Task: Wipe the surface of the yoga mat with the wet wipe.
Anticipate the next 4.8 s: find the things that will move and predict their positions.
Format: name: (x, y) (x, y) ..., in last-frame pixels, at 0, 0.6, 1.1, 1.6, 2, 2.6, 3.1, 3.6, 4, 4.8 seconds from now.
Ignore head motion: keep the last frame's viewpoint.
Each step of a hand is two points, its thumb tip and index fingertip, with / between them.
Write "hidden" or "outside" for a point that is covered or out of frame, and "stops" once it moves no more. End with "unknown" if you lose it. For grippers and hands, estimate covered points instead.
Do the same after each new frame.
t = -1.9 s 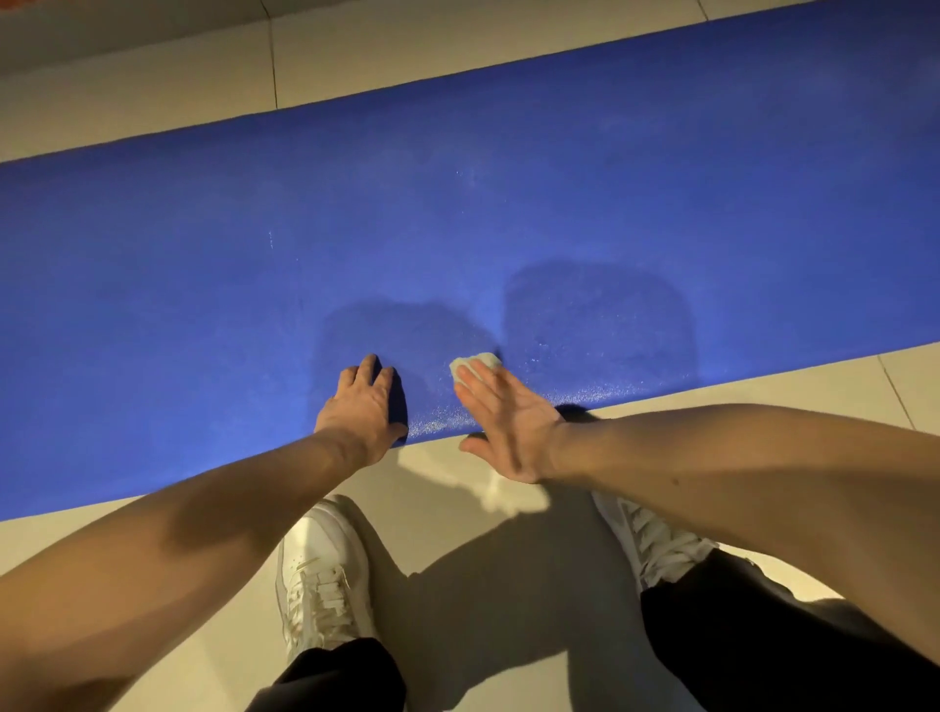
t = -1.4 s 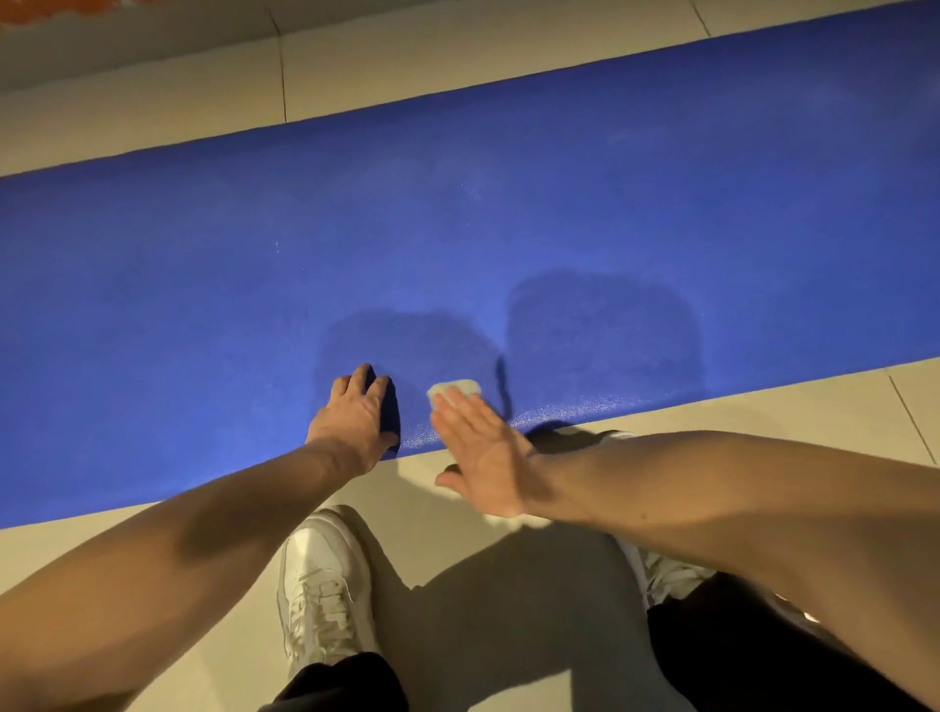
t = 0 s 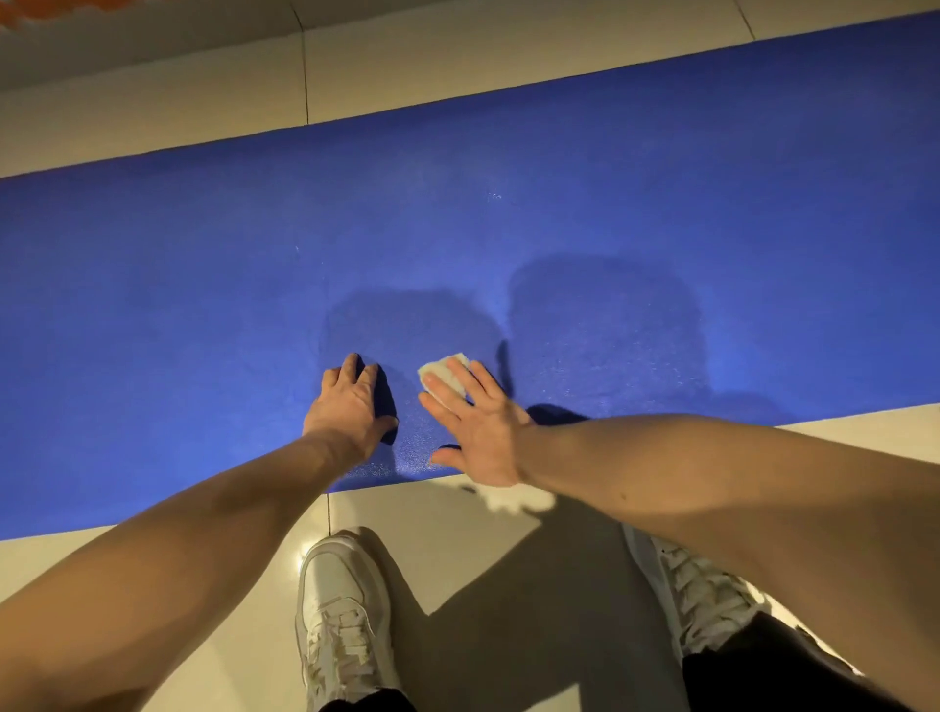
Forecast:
white wet wipe: (446, 376) (444, 340) (485, 279) (510, 241) (439, 262) (441, 229) (421, 236) (445, 243) (443, 289) (485, 225)
left hand: (392, 414)/(368, 358) (397, 382)/(366, 330) (400, 353)/(369, 306) (401, 350)/(372, 303) (386, 324)/(356, 289) (390, 288)/(360, 258) (393, 280)/(361, 248) (389, 293)/(366, 255) (406, 303)/(396, 269) (474, 237)/(448, 218)
right hand: (433, 448)/(427, 390) (433, 410)/(432, 352) (446, 336)/(471, 276) (469, 288)/(498, 236) (441, 318)/(431, 276) (442, 278)/(433, 232) (415, 296)/(412, 249) (428, 304)/(431, 249) (451, 295)/(434, 274) (480, 204)/(485, 214)

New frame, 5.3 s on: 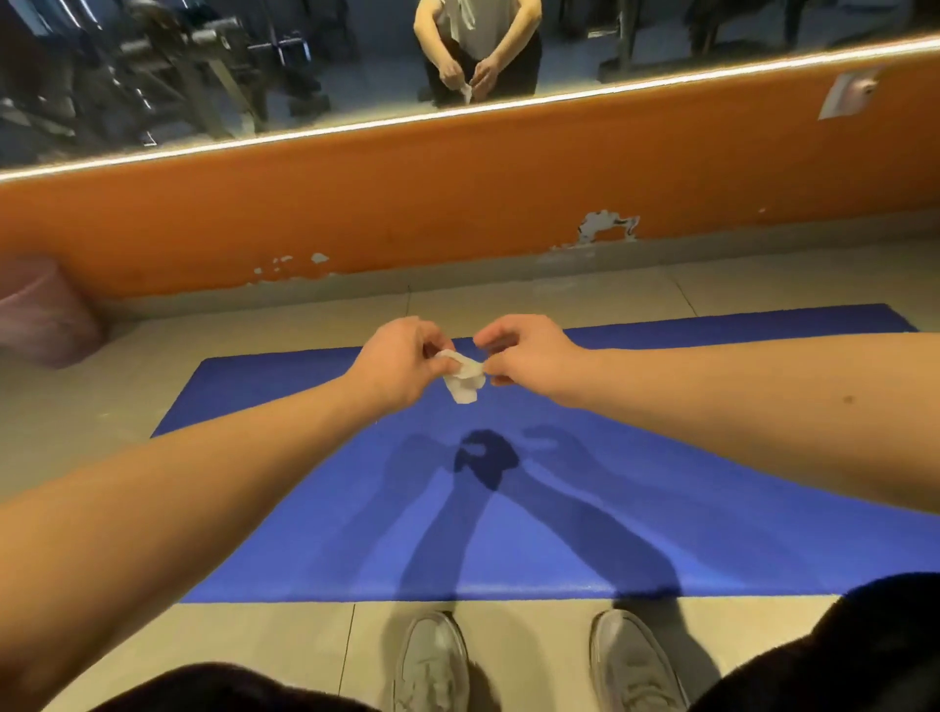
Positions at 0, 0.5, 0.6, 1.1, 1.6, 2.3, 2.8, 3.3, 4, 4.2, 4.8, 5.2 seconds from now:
white wet wipe: (463, 376) (476, 428) (486, 436) (511, 420) (495, 391) (458, 398) (456, 388) (447, 377) (453, 349) (481, 337) (500, 330) (465, 345)
left hand: (457, 361)/(451, 364) (463, 405)/(463, 400) (472, 420)/(464, 410) (467, 436)/(457, 426) (464, 430)/(443, 397) (458, 433)/(424, 399) stops
right hand: (485, 371)/(479, 349) (482, 427)/(485, 428) (489, 433)/(494, 437) (518, 411)/(520, 427) (495, 398)/(493, 377) (454, 422)/(455, 393) (451, 412)/(455, 385) (446, 398)/(446, 373) (446, 368)/(453, 345) (460, 352)/(479, 336) (475, 345)/(498, 330) (452, 366)/(464, 344)

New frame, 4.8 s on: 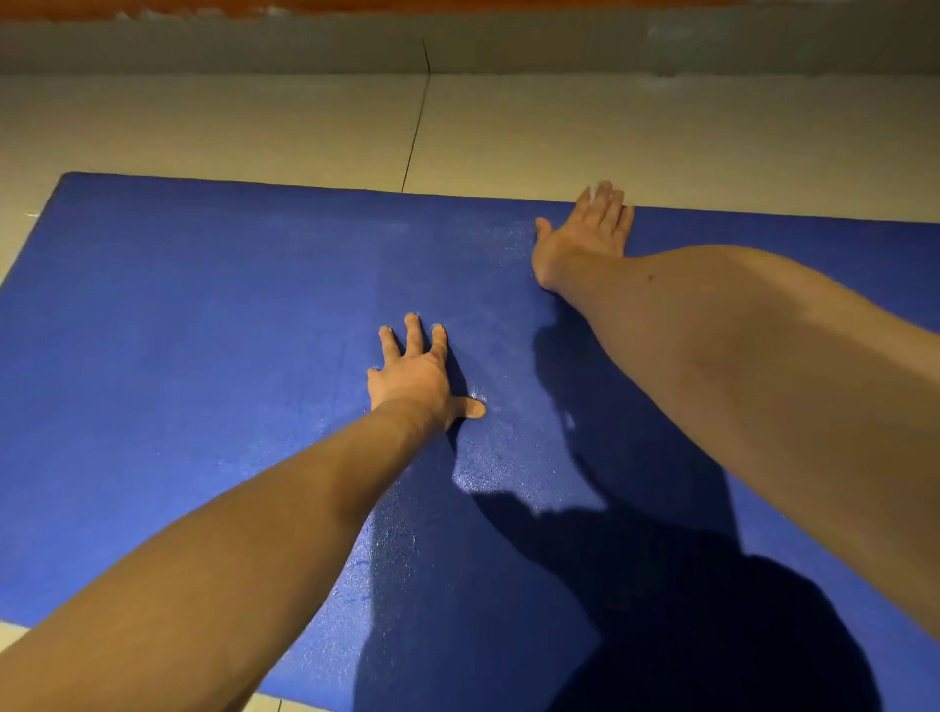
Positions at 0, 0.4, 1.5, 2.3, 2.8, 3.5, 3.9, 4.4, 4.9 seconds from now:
white wet wipe: (598, 197) (521, 222) (547, 285) (513, 355) (511, 388) (512, 440) (580, 416) (633, 405) (605, 430)
left hand: (485, 410)/(436, 323) (484, 410)/(437, 322) (487, 410)/(439, 319) (487, 410)/(438, 319) (482, 404)/(435, 338) (481, 457)/(447, 390) (478, 487)/(450, 413) (474, 502)/(449, 426) (469, 513)/(446, 437)
right hand: (542, 223)/(593, 194) (490, 265)/(519, 217) (510, 332)/(553, 277) (497, 410)/(516, 343) (482, 452)/(516, 383) (487, 510)/(511, 433) (529, 476)/(585, 413) (573, 454)/(634, 397) (567, 497)/(608, 429)

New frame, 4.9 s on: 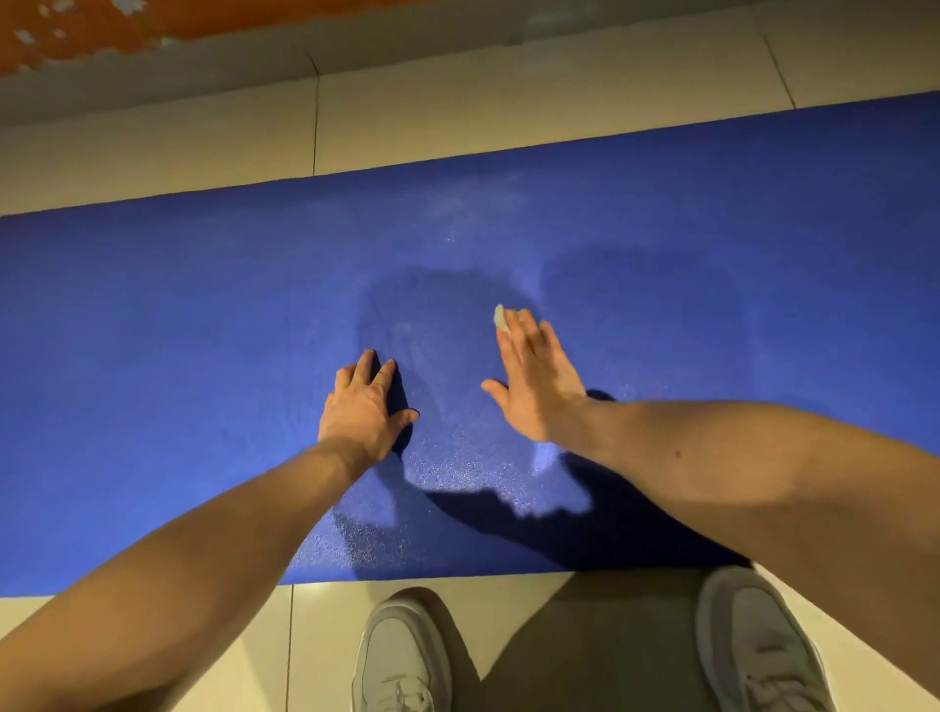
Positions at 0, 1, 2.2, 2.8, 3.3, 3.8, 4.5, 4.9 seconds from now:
white wet wipe: (507, 320) (449, 476) (482, 491) (559, 466) (554, 534) (481, 524) (480, 493) (564, 422)
left hand: (415, 408)/(385, 356) (415, 454)/(387, 394) (430, 508)/(407, 433) (461, 536)/(439, 456) (452, 551)/(447, 470) (452, 545)/(447, 468) (444, 543)/(444, 469) (442, 535)/(447, 468)
right hand: (490, 379)/(510, 320) (446, 545)/(447, 470) (480, 559)/(486, 487) (571, 528)/(560, 455) (568, 615)/(563, 530) (494, 599)/(481, 517) (485, 565)/(481, 485) (520, 489)/(560, 416)

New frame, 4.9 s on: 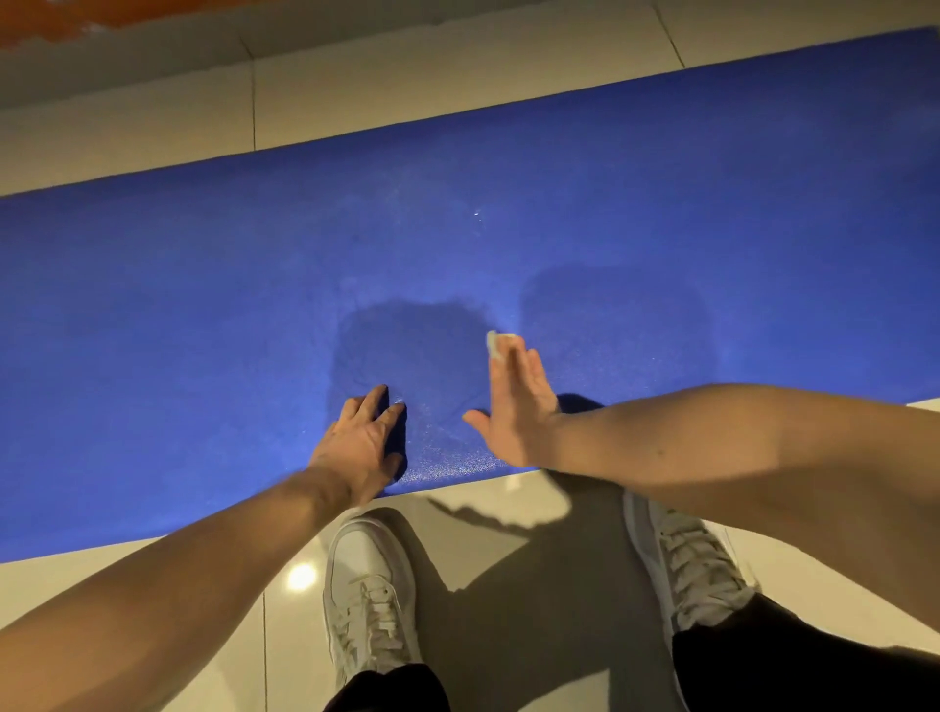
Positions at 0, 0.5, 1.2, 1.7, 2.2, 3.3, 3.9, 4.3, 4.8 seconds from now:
white wet wipe: (499, 345) (506, 319) (487, 400) (472, 420) (471, 434) (457, 411) (466, 426) (462, 410) (470, 363)
left hand: (397, 452)/(398, 396) (397, 439)/(399, 393) (466, 434)/(460, 401) (472, 443)/(460, 417) (461, 442)/(452, 447) (420, 405)/(428, 414) (455, 439)/(458, 411) (438, 407)/(425, 427) (430, 401)/(463, 386)
right hand: (465, 408)/(495, 340) (503, 375)/(504, 313) (495, 409)/(484, 394) (483, 436)/(468, 408) (476, 449)/(464, 431) (473, 421)/(474, 415) (487, 432)/(470, 412) (477, 402)/(474, 405) (470, 366)/(473, 371)

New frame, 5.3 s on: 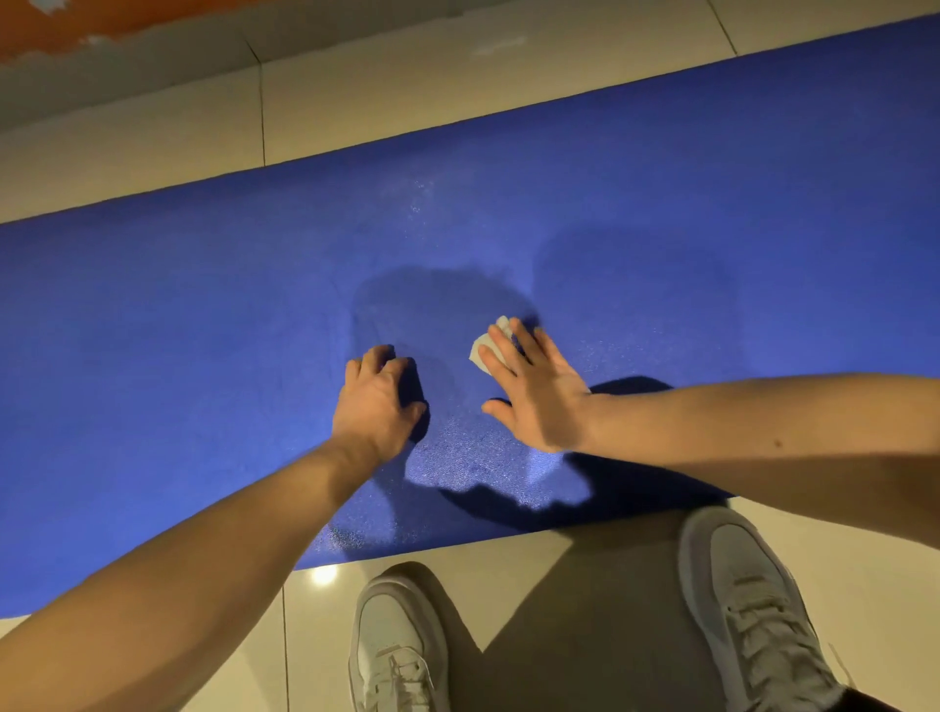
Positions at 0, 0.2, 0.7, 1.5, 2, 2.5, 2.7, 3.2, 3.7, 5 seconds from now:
white wet wipe: (496, 346) (448, 361) (556, 276) (505, 265) (529, 230) (508, 215) (509, 212) (514, 182) (493, 164) (360, 179)
left hand: (419, 404)/(403, 358) (428, 410)/(385, 339) (429, 412)/(383, 334) (429, 404)/(383, 333) (419, 343)/(383, 315) (420, 329)/(377, 271) (425, 329)/(379, 271) (418, 303)/(368, 250) (416, 302)/(367, 249) (379, 300)/(312, 260)
right hand: (488, 404)/(494, 357) (440, 418)/(432, 363) (521, 313)/(544, 264) (464, 308)/(493, 258) (497, 265)/(523, 221) (489, 255)/(501, 210) (472, 246)/(502, 202) (480, 211)/(510, 173) (470, 195)/(488, 155) (340, 216)/(355, 175)

